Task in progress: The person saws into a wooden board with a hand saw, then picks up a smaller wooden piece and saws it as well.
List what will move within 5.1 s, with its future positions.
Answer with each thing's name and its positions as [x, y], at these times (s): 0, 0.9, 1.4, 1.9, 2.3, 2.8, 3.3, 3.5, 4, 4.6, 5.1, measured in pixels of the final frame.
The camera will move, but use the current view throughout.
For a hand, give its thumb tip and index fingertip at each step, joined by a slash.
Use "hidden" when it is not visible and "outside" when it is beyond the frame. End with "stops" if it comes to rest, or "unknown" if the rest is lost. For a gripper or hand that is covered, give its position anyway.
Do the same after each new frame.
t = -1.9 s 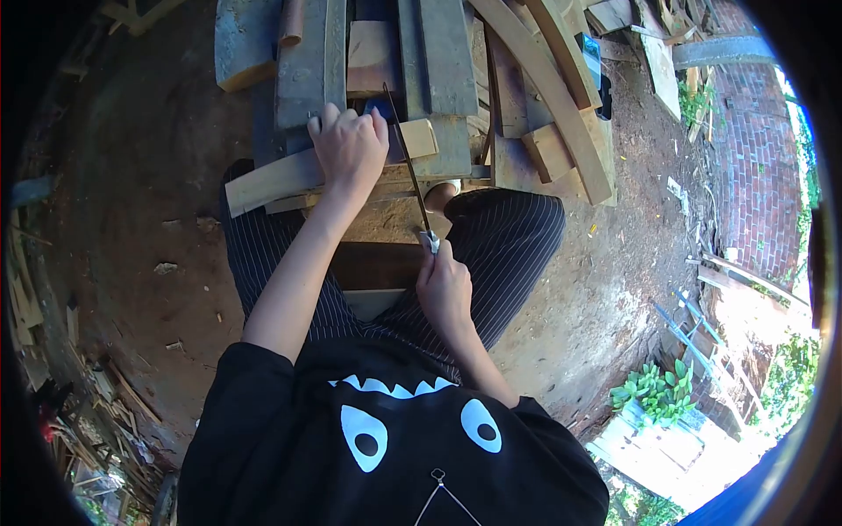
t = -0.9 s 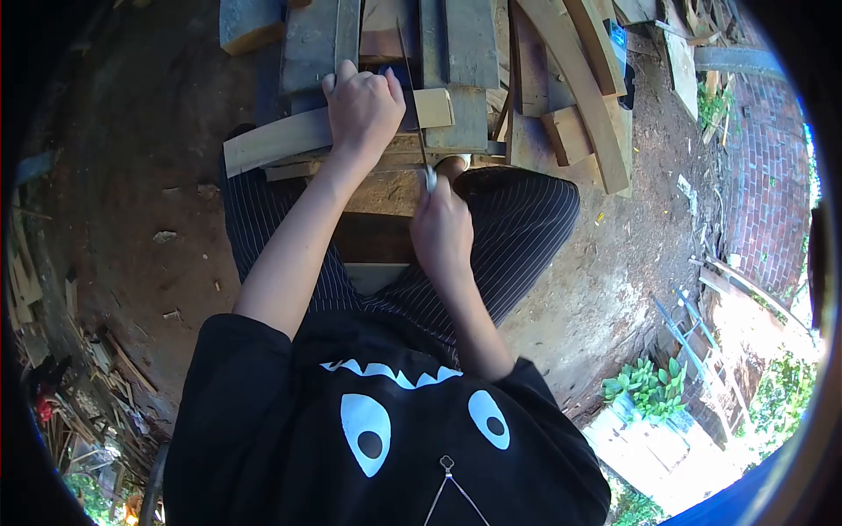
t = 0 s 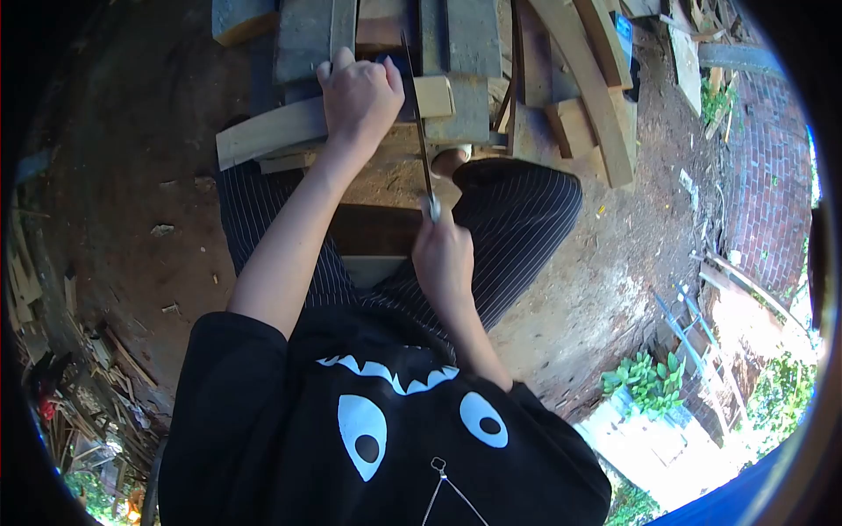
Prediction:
hand saw: [425, 158] [416, 104] [422, 143] [423, 159] [421, 155] [416, 105] [419, 122] [422, 166] [423, 184] [426, 182] [421, 134]
right hand: [424, 215]/[430, 219] [421, 163]/[427, 169] [423, 204]/[431, 209] [424, 212]/[430, 216] [422, 215]/[429, 216] [419, 166]/[427, 169] [418, 174]/[426, 176] [419, 220]/[426, 226] [418, 245]/[423, 252] [421, 229]/[429, 235] [423, 180]/[428, 184]

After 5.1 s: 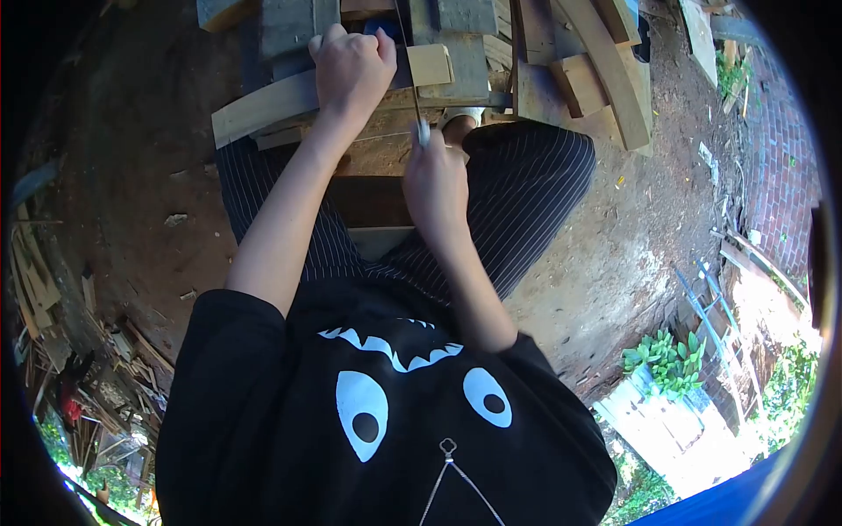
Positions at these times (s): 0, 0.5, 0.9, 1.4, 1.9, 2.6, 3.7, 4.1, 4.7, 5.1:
hand saw: [416, 95] [416, 96] [423, 124] [422, 137] [434, 83] outside outside [532, 30] [413, 128] [417, 133]
curved wooden board: [328, 89] [326, 89] [327, 89] [326, 89] [327, 89] [286, 96] [282, 135] [293, 106] [318, 98] [311, 96]
left hand: [384, 33]/[370, 58] [382, 32]/[369, 53] [381, 32]/[370, 58] [377, 27]/[366, 50] [370, 31]/[362, 57] [353, 22]/[341, 55] [303, 124]/[306, 79] [322, 105]/[315, 59] [363, 104]/[341, 54] [378, 89]/[365, 58]
right hand: [420, 142]/[426, 146] [420, 148]/[428, 146] [424, 182]/[430, 178] [426, 202]/[430, 205] [427, 143]/[438, 155] [406, 52]/[409, 62] [447, 73]/[428, 80] [489, 107]/[467, 119] [425, 200]/[434, 203] [433, 207]/[441, 209]

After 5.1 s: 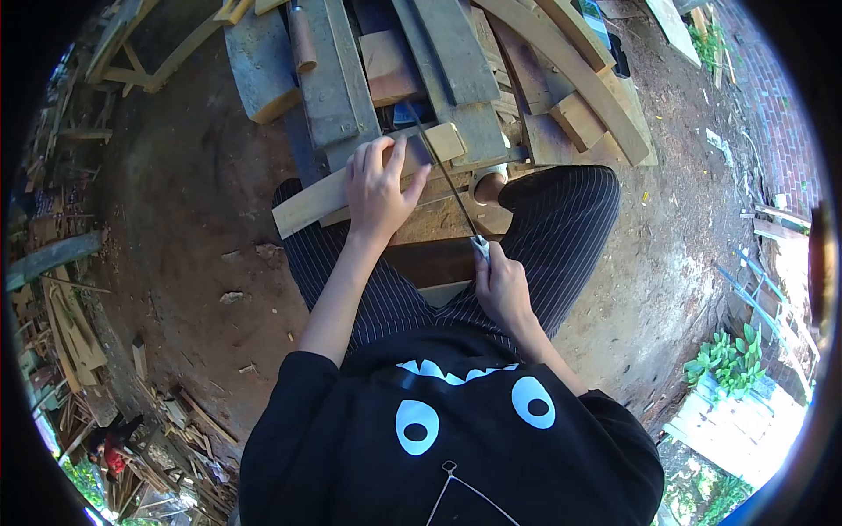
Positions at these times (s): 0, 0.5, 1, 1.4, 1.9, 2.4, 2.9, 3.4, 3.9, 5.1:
hand saw: [457, 197] [452, 201] [449, 202] [445, 190] [453, 208] [437, 161] [446, 182] [455, 196] [442, 171] [447, 184]
left hand: [419, 166]/[403, 141] [399, 136]/[394, 145] [399, 129]/[393, 142] [395, 123]/[392, 139] [396, 123]/[394, 139] [401, 125]/[398, 142] [396, 125]/[395, 140] [398, 120]/[395, 136] [396, 119]/[394, 137] [404, 120]/[400, 135]
right hand: [480, 257]/[487, 258] [466, 259]/[475, 257] [468, 260]/[476, 260] [453, 245]/[464, 244] [470, 265]/[479, 263] [445, 210]/[455, 216] [462, 236]/[466, 236] [468, 252]/[480, 255] [461, 222]/[471, 228] [466, 232]/[476, 233]

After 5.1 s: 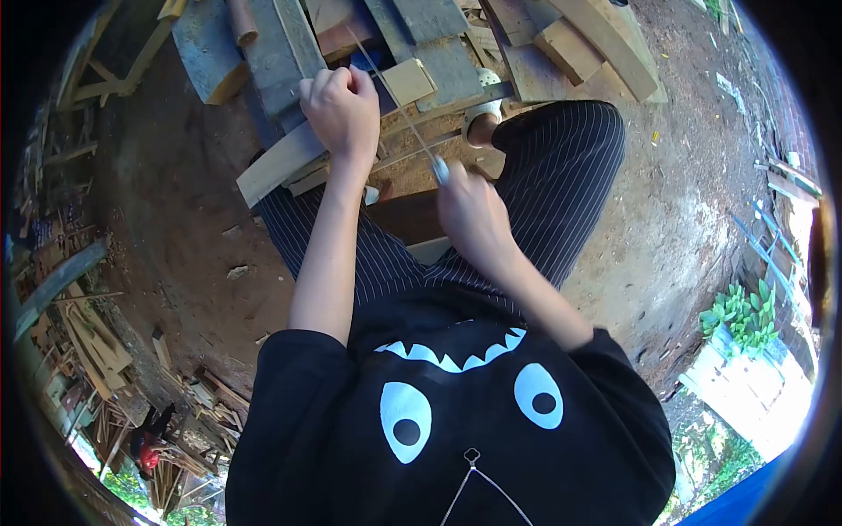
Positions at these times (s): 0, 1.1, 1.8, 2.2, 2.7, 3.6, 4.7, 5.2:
hand saw: [416, 133] [428, 117] [434, 98] [430, 107] [429, 101] [422, 85] [428, 99] [440, 125]
curved wooden board: [331, 129] [335, 112] [338, 103] [336, 103] [335, 103] [338, 102] stops
left hand: [356, 71]/[354, 87] [367, 46]/[363, 60] [372, 36]/[367, 55] stops
right hand: [444, 184]/[455, 185] [453, 176]/[465, 177] [464, 195]/[459, 138] [461, 201]/[455, 145] [444, 165]/[457, 168] [437, 135]/[443, 137] [441, 154]/[451, 160] [455, 183]/[464, 187]

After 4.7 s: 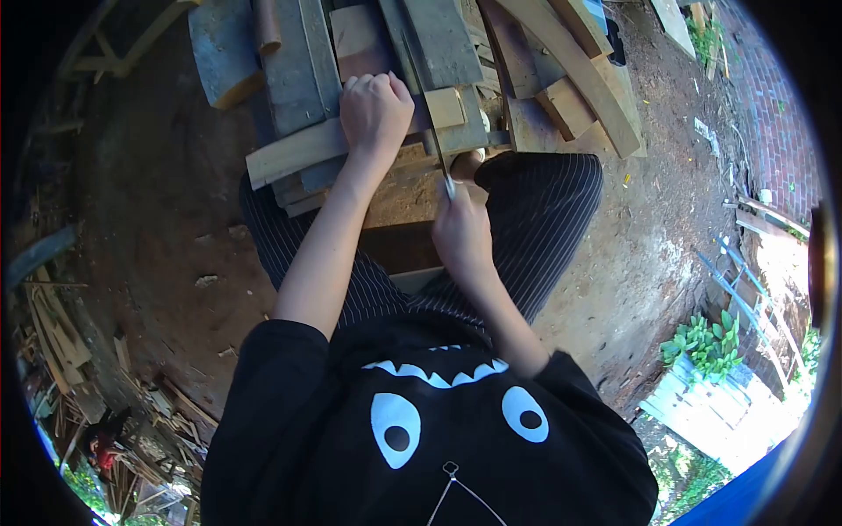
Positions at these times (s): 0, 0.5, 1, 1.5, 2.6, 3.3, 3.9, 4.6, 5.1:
hand saw: [437, 142] [444, 168] [427, 128] [441, 171] [439, 166] [431, 133] [438, 145] [444, 158] [439, 143]
right hand: [442, 196]/[449, 202] [452, 224]/[458, 228] [441, 187]/[448, 194] [447, 223]/[456, 224] [445, 222]/[454, 224] [442, 190]/[450, 194] [443, 198]/[455, 203] [446, 210]/[456, 213] [446, 197]/[454, 201]

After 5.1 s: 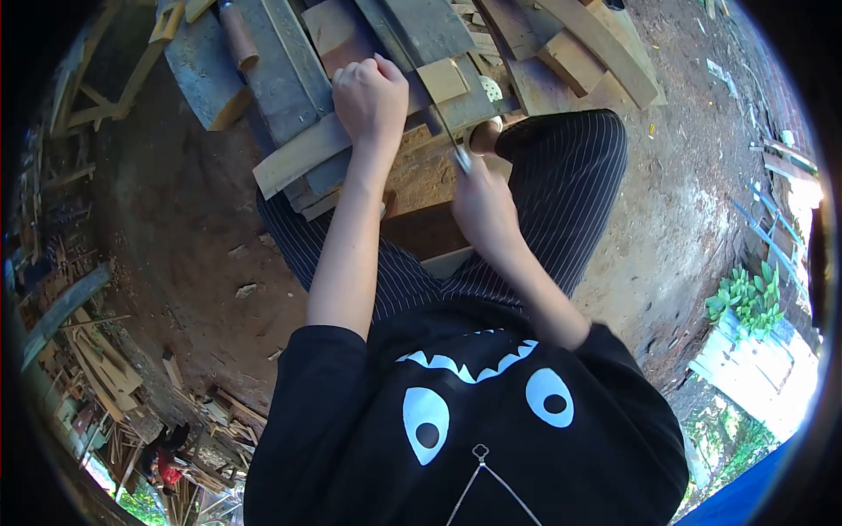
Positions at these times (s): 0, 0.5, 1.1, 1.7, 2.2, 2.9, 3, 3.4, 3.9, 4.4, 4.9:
hand saw: [442, 121] [441, 118] [457, 146] [447, 127] [467, 165] [441, 118] [463, 156] [450, 137] [466, 159] [451, 138] [441, 112]
right hand: [460, 176]/[470, 179] [462, 171]/[465, 167] [473, 198]/[477, 202] [467, 175]/[472, 179] [479, 221]/[488, 224] [461, 170]/[468, 172] [477, 214]/[483, 218] [463, 190]/[474, 196] [476, 214]/[483, 218] [464, 189]/[470, 194] [460, 168]/[461, 170]

